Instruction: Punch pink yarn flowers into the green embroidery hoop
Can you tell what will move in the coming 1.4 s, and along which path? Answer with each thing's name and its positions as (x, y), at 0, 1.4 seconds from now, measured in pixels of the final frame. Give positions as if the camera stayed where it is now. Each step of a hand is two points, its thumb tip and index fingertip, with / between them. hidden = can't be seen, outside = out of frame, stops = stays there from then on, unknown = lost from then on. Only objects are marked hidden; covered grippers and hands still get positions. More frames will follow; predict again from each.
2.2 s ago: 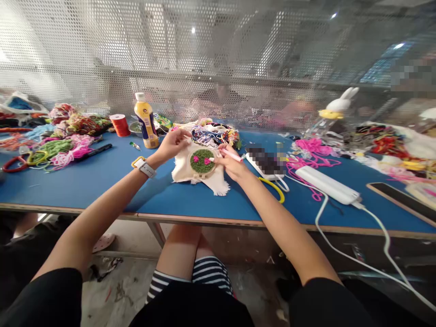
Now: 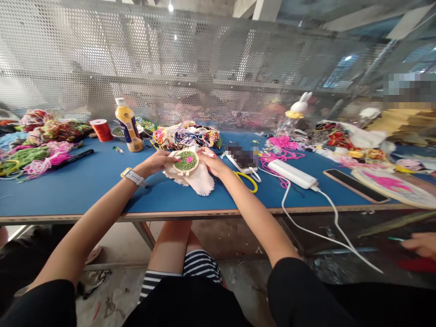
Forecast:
left hand: (182, 161)/(177, 163) (164, 141)/(163, 142)
right hand: (194, 153)/(200, 152) (266, 110)/(276, 101)

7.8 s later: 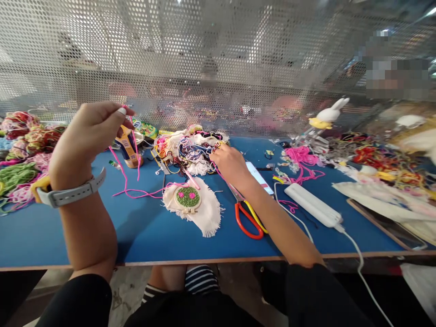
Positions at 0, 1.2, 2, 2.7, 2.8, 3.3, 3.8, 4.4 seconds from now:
strand of pink yarn: hidden (177, 141) (179, 159) (183, 157) (183, 157) (173, 159) (171, 160) (165, 158)
thin wire needle threader: hidden hidden hidden hidden hidden (184, 122) (186, 124) (172, 119)
right hand: (216, 155)/(211, 162) (194, 143)/(195, 145) (194, 144)/(193, 147) (185, 137)/(191, 140) (185, 135)/(190, 138) (182, 126)/(187, 129) (183, 130)/(184, 128) (168, 136)/(169, 136)

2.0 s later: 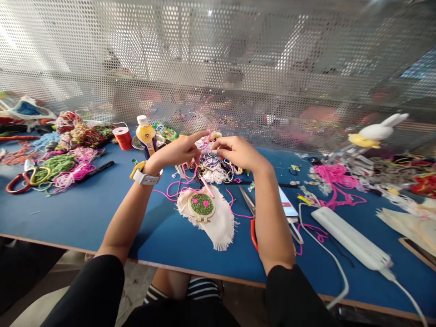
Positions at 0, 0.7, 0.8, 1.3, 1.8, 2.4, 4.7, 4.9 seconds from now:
strand of pink yarn: (198, 165) (203, 164) (202, 164) (193, 165) (191, 165) (186, 164) (159, 212) (167, 225)
thin wire needle threader: hidden hidden hidden (209, 130) (210, 132) (198, 127) hidden hidden
left hand: (199, 153)/(210, 134) (214, 142)/(221, 130) (215, 135)/(221, 132) (208, 124)/(215, 125) (211, 132)/(214, 133) (199, 120)/(199, 128) (162, 207)/(165, 185) (177, 210)/(182, 211)
right hand: (215, 152)/(213, 155) (208, 145)/(213, 148) (208, 143)/(212, 146) (206, 133)/(210, 137) (206, 137)/(207, 136) (192, 143)/(193, 143) (238, 199)/(227, 192) (185, 208)/(181, 204)

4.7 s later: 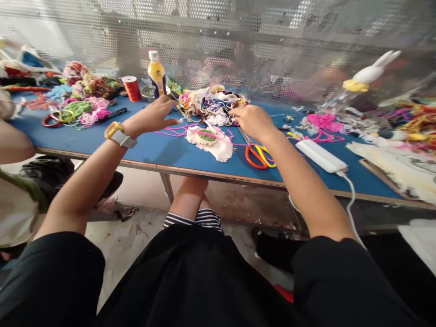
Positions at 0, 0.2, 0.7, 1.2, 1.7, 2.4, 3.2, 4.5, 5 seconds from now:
pink punch needle: (212, 128) (212, 128) (212, 128) (217, 118) (223, 107) (215, 109) (217, 108) (219, 106) (222, 105)
strand of pink yarn: (174, 131) (182, 134) (159, 125) (183, 127) (190, 124) (194, 122) (193, 123) (193, 122) (190, 122)
left hand: (176, 125)/(178, 107) (189, 119)/(193, 122) (140, 87)/(139, 92) (195, 96)/(192, 96) (203, 103)/(198, 106) (196, 101)/(194, 104) (197, 103)/(201, 107) (203, 107)/(196, 110) (189, 93)/(194, 106)
right hand: (237, 118)/(228, 116) (196, 115)/(192, 118) (230, 110)/(227, 104) unknown

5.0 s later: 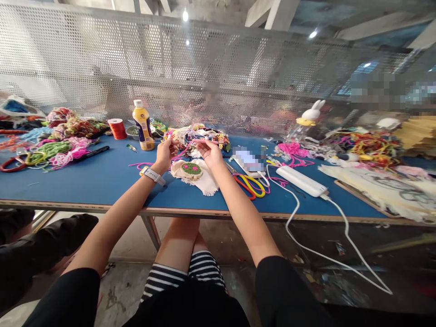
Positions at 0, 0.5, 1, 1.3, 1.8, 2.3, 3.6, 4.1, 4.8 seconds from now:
strand of pink yarn: (174, 158) (176, 158) (180, 160) (181, 159) (191, 156) (188, 155) (193, 157) stops
left hand: (172, 133)/(177, 143) (176, 133)/(178, 143) (182, 145)/(184, 139) (186, 147)/(187, 147) (185, 148)/(186, 151) (186, 147)/(186, 150) (190, 153)/(192, 156) stops

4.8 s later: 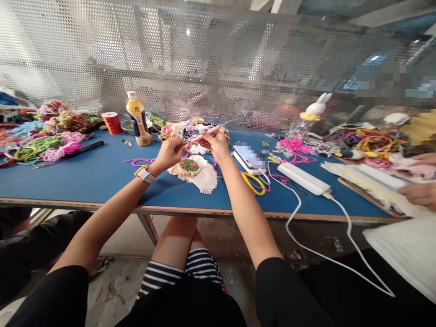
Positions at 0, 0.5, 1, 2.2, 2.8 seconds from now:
left hand: (185, 148)/(186, 150) (185, 148)/(186, 152) (185, 146)/(184, 150) (184, 146)/(184, 150) (185, 148)/(186, 138)

